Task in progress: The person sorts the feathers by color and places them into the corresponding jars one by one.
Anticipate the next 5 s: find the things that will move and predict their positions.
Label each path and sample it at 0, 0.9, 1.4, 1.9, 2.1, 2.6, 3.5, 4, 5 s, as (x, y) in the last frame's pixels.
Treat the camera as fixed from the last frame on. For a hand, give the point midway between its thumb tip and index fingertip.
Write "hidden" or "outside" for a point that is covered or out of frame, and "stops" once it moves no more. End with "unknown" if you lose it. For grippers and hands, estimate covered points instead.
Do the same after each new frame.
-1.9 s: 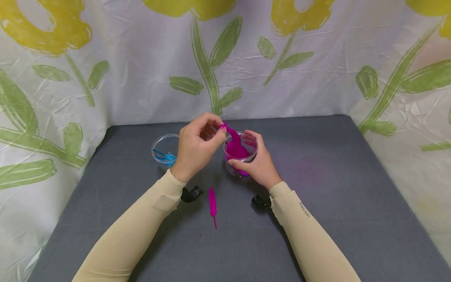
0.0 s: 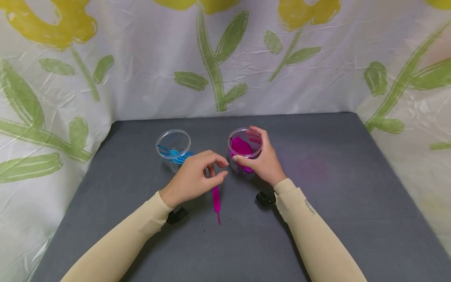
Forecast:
slim magenta feather: (216, 202) (215, 202) (215, 196) (213, 193) (209, 190) (206, 188) (221, 166) (216, 140) hidden
left hand: (223, 171) (213, 217) (213, 216) (214, 212) (214, 211) (217, 212) (222, 171) (224, 143) (231, 134)

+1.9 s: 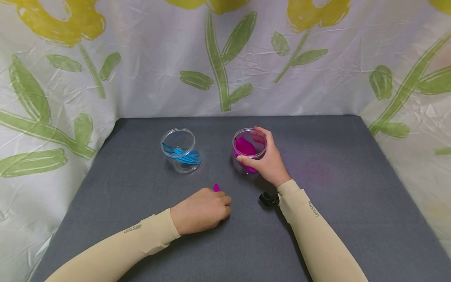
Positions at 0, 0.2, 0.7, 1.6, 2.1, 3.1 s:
slim magenta feather: (218, 193) (214, 189) (211, 187) (228, 166) (223, 140) hidden
left hand: (217, 212) (217, 211) (221, 211) (227, 171) (230, 143) (237, 134)

